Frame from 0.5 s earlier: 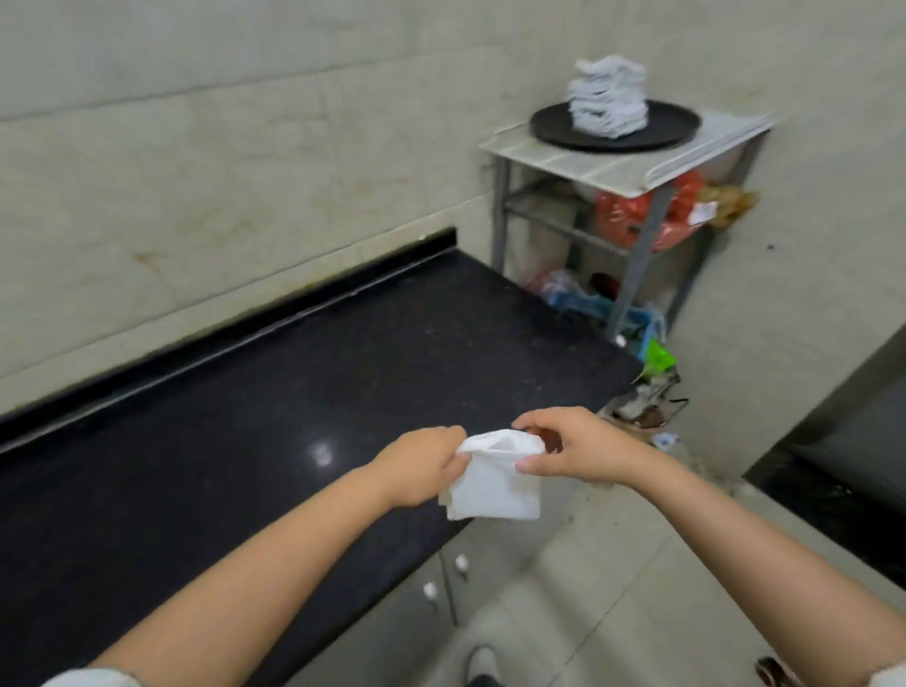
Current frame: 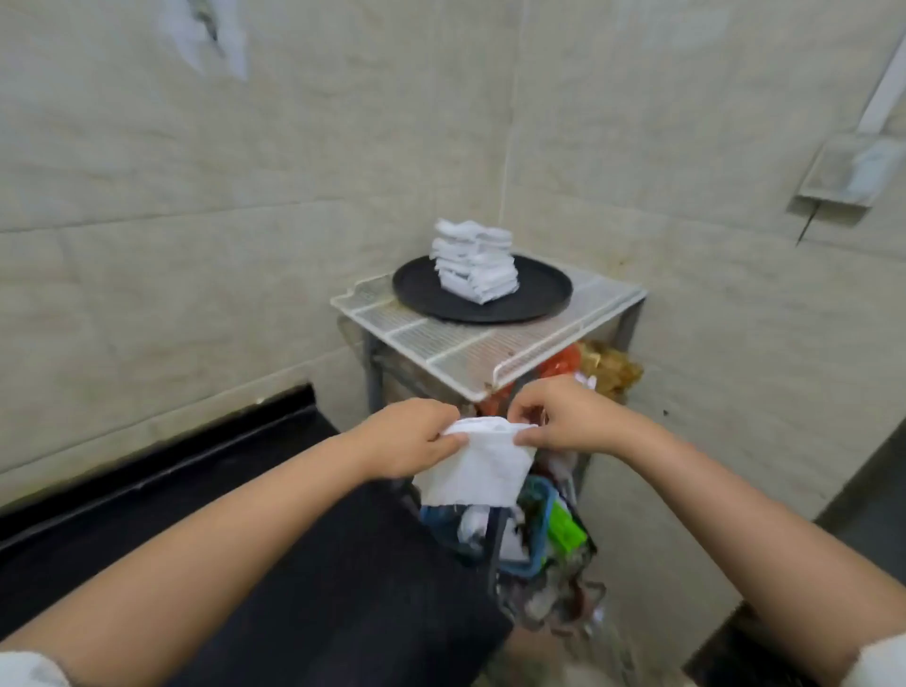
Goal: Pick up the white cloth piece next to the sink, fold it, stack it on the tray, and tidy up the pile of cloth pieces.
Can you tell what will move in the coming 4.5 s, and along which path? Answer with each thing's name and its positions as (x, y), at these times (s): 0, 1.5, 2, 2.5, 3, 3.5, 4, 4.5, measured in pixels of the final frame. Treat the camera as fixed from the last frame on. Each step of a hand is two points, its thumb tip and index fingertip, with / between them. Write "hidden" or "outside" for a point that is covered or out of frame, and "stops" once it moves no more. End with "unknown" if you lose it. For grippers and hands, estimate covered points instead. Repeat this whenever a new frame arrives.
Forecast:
folded white cloth: (477, 463) (478, 219) (472, 224) (469, 232) (473, 225) (481, 244) (487, 233) (474, 237)
left hand: (470, 431)/(441, 445) (465, 205)/(465, 203) (472, 230)/(467, 223) (459, 229)/(448, 236) (468, 229)/(464, 227) (469, 262)/(480, 258) (468, 241)/(475, 239) (458, 246)/(459, 248)
right hand: (514, 436)/(512, 427) (497, 217)/(491, 220) (482, 227)/(487, 243) (484, 234)/(491, 234) (491, 227)/(481, 238) (506, 255)/(495, 264) (502, 243)/(521, 232) (501, 241)/(494, 244)

